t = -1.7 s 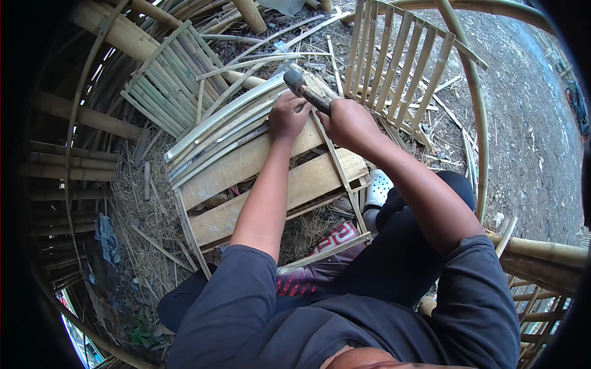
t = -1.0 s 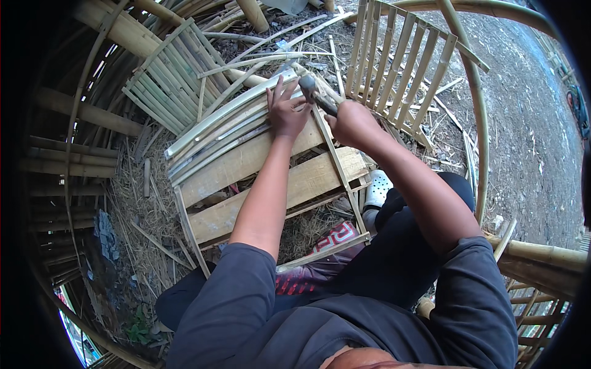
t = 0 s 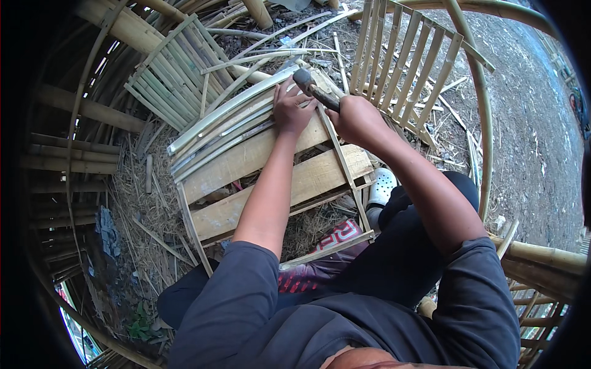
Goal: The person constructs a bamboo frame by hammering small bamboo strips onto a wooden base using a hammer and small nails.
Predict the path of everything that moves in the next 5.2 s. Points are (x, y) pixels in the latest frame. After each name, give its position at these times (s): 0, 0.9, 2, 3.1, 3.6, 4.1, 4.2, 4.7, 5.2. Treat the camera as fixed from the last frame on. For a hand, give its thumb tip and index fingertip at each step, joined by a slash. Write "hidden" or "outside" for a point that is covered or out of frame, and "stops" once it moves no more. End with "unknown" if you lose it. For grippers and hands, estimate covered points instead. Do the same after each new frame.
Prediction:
small sledge hammer with wooden handle: (318, 93) (324, 86) (322, 85) (325, 91) (322, 81) (325, 92) (329, 90) (338, 85) (334, 87)
left hand: (314, 101)/(312, 97) (317, 99)/(314, 96) (316, 99)/(314, 97) (316, 99)/(314, 96) (316, 99)/(314, 97) (316, 100)/(314, 98) (313, 99)/(313, 96) (288, 88)/(285, 77) (296, 91)/(286, 71)
right hand: (328, 113)/(345, 119) (332, 105)/(348, 115) (331, 113)/(344, 118) (331, 111)/(346, 118) (329, 106)/(343, 113) (331, 112)/(347, 118) (333, 111)/(347, 119) (339, 105)/(353, 113) (337, 108)/(352, 115)

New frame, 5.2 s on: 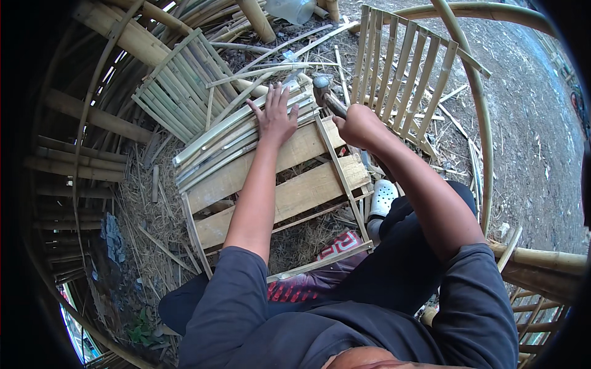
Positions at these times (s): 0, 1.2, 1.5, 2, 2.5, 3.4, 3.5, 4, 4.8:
small sledge hammer with wooden handle: (331, 101) (328, 103) (324, 90) (327, 100) (331, 107) (323, 102) (322, 99) (329, 108) (331, 108)
right hand: (334, 121)/(350, 128) (324, 121)/(344, 131) (324, 109)/(342, 122) (324, 119)/(346, 131) (328, 123)/(347, 136) stops

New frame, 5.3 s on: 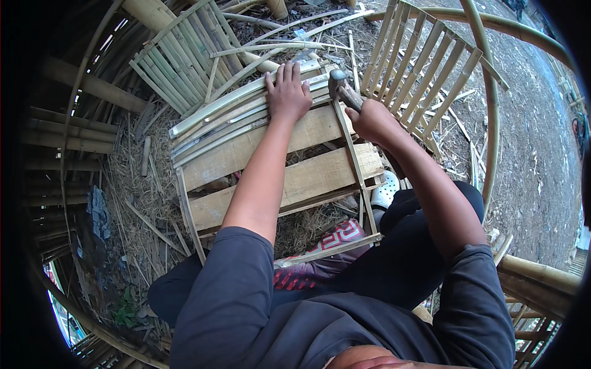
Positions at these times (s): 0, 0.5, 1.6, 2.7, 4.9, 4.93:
small sledge hammer with wooden handle: (347, 94) (344, 93) (317, 134) (318, 160) stops
partly slatted bamboo frame: (253, 115) (251, 117) (252, 116) (251, 112) (239, 122) (239, 122)
left hand: (304, 82)/(294, 62) (303, 82)/(294, 62) (285, 75)/(290, 64) (201, 220)/(179, 208) (211, 229)/(210, 229) (214, 228)/(212, 227)
right hand: (346, 106)/(363, 119) (345, 108)/(361, 124) (334, 153)/(336, 152) (341, 133)/(356, 128) (303, 203)/(304, 200) (303, 203)/(305, 200)

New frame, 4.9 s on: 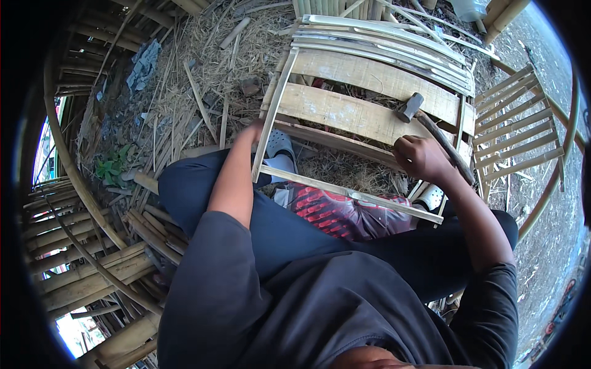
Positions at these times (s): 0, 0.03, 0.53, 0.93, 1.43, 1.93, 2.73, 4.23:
clear plastic cup with red label: hidden hidden hidden hidden hidden (209, 63) (387, 149) (374, 128)
left hand: (267, 128)/(263, 128) (269, 128)/(266, 128) (271, 137)/(270, 138) (270, 139)/(276, 131) (269, 126)/(264, 121) (209, 77)/(203, 70) (372, 162)/(381, 124) (360, 140)/(393, 121)
right hand: (400, 154)/(404, 152) (400, 154)/(404, 152) (393, 162)/(397, 156) (398, 158)/(401, 153) (396, 155)/(399, 150) (399, 154)/(403, 145) (389, 164)/(397, 121) (410, 123)/(385, 137)

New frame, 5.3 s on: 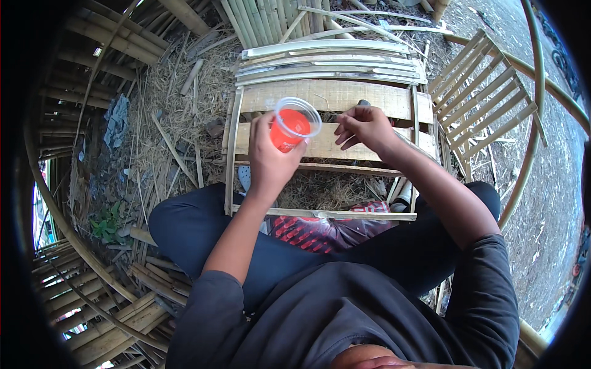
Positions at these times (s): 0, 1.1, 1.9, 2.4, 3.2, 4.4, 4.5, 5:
clear plastic cup with red label: (293, 125) (224, 166) (228, 163) (223, 171) (225, 167) (224, 151) (222, 150) (191, 149)
left hand: (301, 139)/(279, 114) (232, 170)/(211, 166) (229, 169)/(226, 168) (231, 173)/(225, 173) (232, 171)/(226, 175) (233, 157)/(237, 153) (230, 157)/(235, 155) (191, 157)/(190, 155)
right hand: (340, 116)/(339, 124) (314, 126)/(313, 121) (314, 126)/(316, 120) (312, 129)/(317, 126) (309, 128)/(316, 123) (308, 124)/(315, 121) stops

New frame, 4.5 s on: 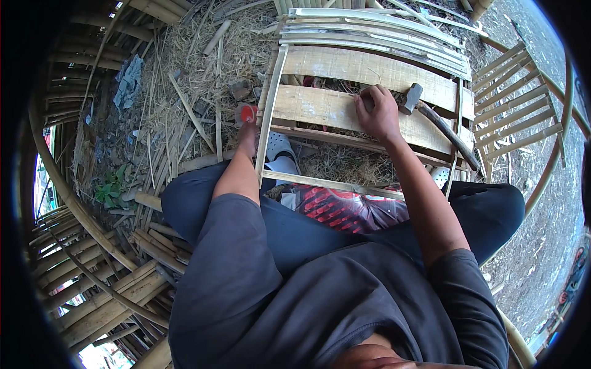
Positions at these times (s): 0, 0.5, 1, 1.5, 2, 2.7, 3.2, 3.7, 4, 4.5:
small sledge hammer with wooden handle: (436, 120) (436, 120) (436, 120) (436, 120) (436, 120) (436, 120) (436, 120) (431, 100) (417, 94) (371, 116)
partly slatted bamboo frame: (377, 42) (377, 42) (377, 42) (377, 42) (377, 42) (377, 42) (387, 45) (395, 44) (392, 43) (389, 43)
clear plastic cup with red label: (247, 113) (214, 109) (317, 144) (342, 102) (559, 234) (477, 238) (474, 237) hidden hidden hidden
left hand: (255, 122)/(260, 121) (214, 117)/(212, 116) (295, 126)/(304, 116) (314, 105)/(327, 92) (477, 183)/(475, 140) (461, 216)/(462, 186) (382, 204)/(380, 189) (406, 192)/(401, 180) (401, 196)/(406, 180) (379, 167)/(388, 153)
right hand: (358, 97)/(365, 96) (358, 94)/(364, 95) (357, 94)/(363, 95) (365, 98)/(374, 70) (550, 226)/(575, 225) (473, 231)/(479, 240) (473, 231)/(477, 243) (489, 126)/(502, 107) (459, 112)/(459, 113) (413, 130)/(420, 124)

